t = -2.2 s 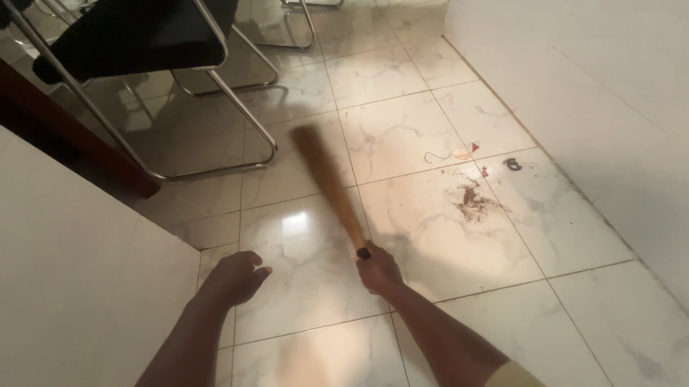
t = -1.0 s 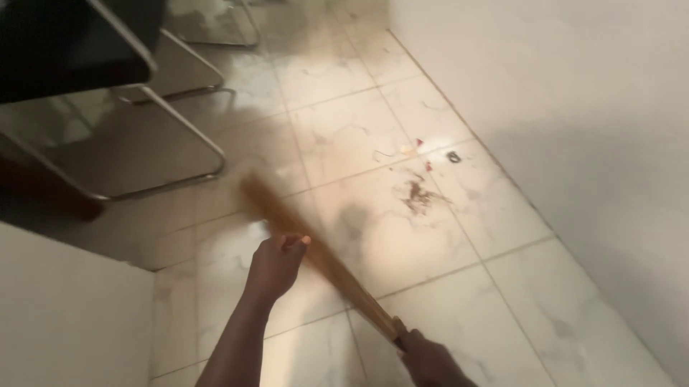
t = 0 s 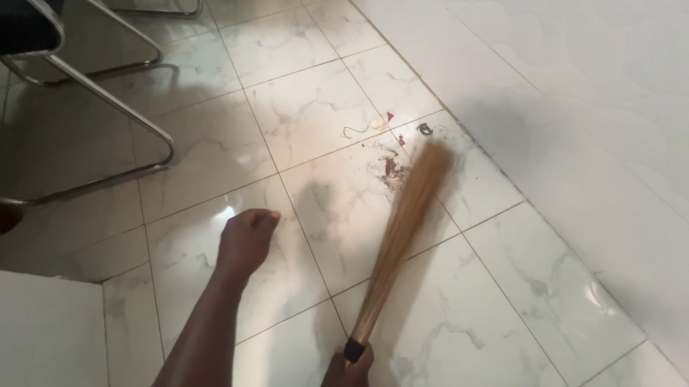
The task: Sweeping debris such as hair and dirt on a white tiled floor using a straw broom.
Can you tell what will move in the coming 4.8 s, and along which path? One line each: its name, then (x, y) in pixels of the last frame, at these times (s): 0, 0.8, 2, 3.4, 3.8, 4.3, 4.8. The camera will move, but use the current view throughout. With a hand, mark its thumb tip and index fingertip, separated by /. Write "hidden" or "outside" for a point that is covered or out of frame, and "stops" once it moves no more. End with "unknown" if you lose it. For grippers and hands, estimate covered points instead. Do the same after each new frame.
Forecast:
straw hand broom: (396, 249) (400, 241) (434, 176) (467, 202) (489, 246) (515, 250) (538, 276)
clump of dirt, hair and small scraps: (390, 170) (348, 139) (348, 147) stops
left hand: (276, 215)/(271, 218) (249, 218)/(246, 219) (291, 209)/(292, 210) (327, 208)/(329, 208) (357, 216)/(355, 218) (379, 225)/(378, 226) (472, 245)/(471, 254)
right hand: (340, 349)/(364, 341) (330, 328)/(353, 329) (448, 265)/(465, 237) (491, 314)/(512, 279) (518, 375)/(531, 339) (549, 381)/(571, 343) outside/(579, 383)

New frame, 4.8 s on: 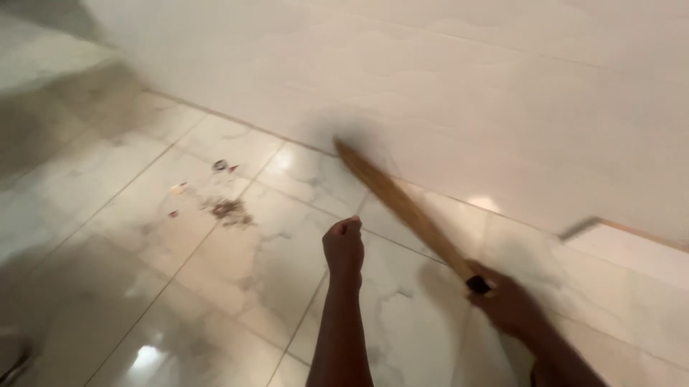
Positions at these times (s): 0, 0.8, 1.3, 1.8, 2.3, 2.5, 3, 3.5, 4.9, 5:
straw hand broom: (409, 215) (392, 255) (416, 249) (414, 241) (406, 227) (410, 234) (403, 221) (407, 200) (409, 216) (411, 224)
left hand: (356, 220)/(361, 227) (322, 243)/(322, 247) (337, 236)/(337, 241) (321, 234)/(325, 258) (321, 234)/(320, 262) (318, 236)/(320, 262) (313, 235)/(317, 259) (316, 236)/(316, 260) (319, 238)/(320, 259) (317, 238)/(319, 256)
right hand: (462, 294)/(469, 265) (398, 351)/(413, 324) (459, 326)/(457, 282) (461, 315)/(453, 272) (461, 306)/(455, 263) (458, 298)/(452, 258) (449, 280)/(446, 242) (451, 262)/(447, 223) (442, 258)/(438, 228) (433, 257)/(431, 228)

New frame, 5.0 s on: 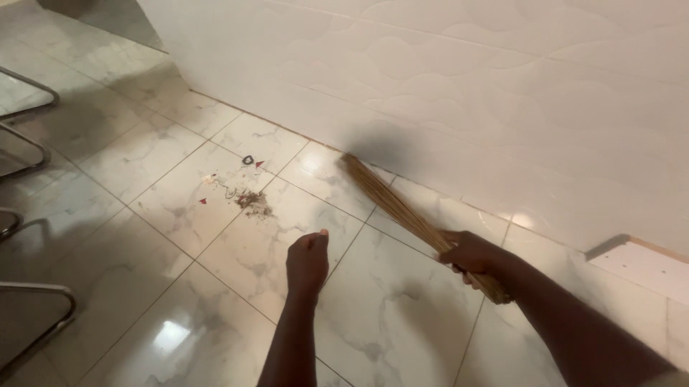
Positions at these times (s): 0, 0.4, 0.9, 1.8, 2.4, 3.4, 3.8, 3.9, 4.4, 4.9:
straw hand broom: (420, 226) (420, 237) (429, 235) (457, 237) (465, 254) (464, 236) (461, 234) (458, 232) (430, 234) (415, 219)
right hand: (439, 260)/(441, 231) (442, 273)/(443, 243) (447, 270)/(451, 243) (485, 274)/(489, 256) (501, 298)/(498, 277) (499, 284)/(501, 258) (491, 276)/(495, 251) (486, 276)/(488, 250) (457, 263)/(460, 238) (444, 251)/(444, 227)

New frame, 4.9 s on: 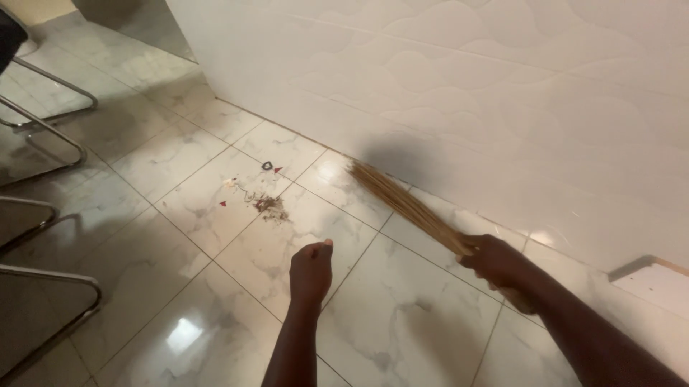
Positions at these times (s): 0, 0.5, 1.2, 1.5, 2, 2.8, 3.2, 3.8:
straw hand broom: (433, 228) (422, 225) (412, 204) (408, 202) (404, 205) (427, 223) (427, 217) (450, 231)
left hand: (331, 241)/(333, 256) (326, 241)/(327, 256) (319, 237)/(328, 248) (317, 237)/(327, 246) (313, 236)/(323, 246) (320, 237)/(330, 248) (329, 236)/(338, 245) (337, 237)/(345, 247)
right hand: (461, 262)/(462, 238) (439, 256)/(444, 233) (437, 235)/(441, 220) (423, 225)/(428, 209) (420, 232)/(422, 214) (460, 268)/(459, 243) (466, 266)/(461, 239) (502, 291)/(502, 262)

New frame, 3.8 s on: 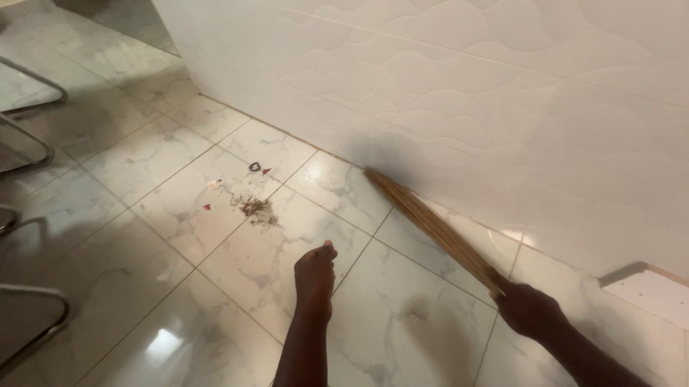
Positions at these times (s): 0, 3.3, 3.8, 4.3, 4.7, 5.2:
straw hand broom: (441, 236) hidden hidden (343, 303) (383, 274) (383, 258)
left hand: (329, 244)/(337, 253) (296, 249)/(305, 260) (296, 249)/(305, 257) (298, 246)/(307, 254) (292, 248)/(303, 257) (293, 244)/(303, 253)

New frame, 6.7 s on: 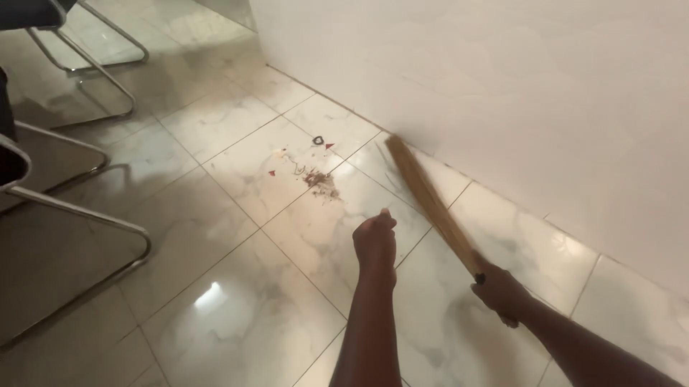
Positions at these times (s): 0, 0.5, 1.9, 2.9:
straw hand broom: (439, 217) (425, 199) (321, 270) (260, 286)
left hand: (383, 216)/(393, 225) (343, 243)/(351, 252) (246, 264)/(252, 274) (242, 260)/(254, 270)
right hand: (472, 287)/(476, 250) (458, 268)/(460, 232) (387, 340)/(375, 307) (309, 359)/(298, 322)

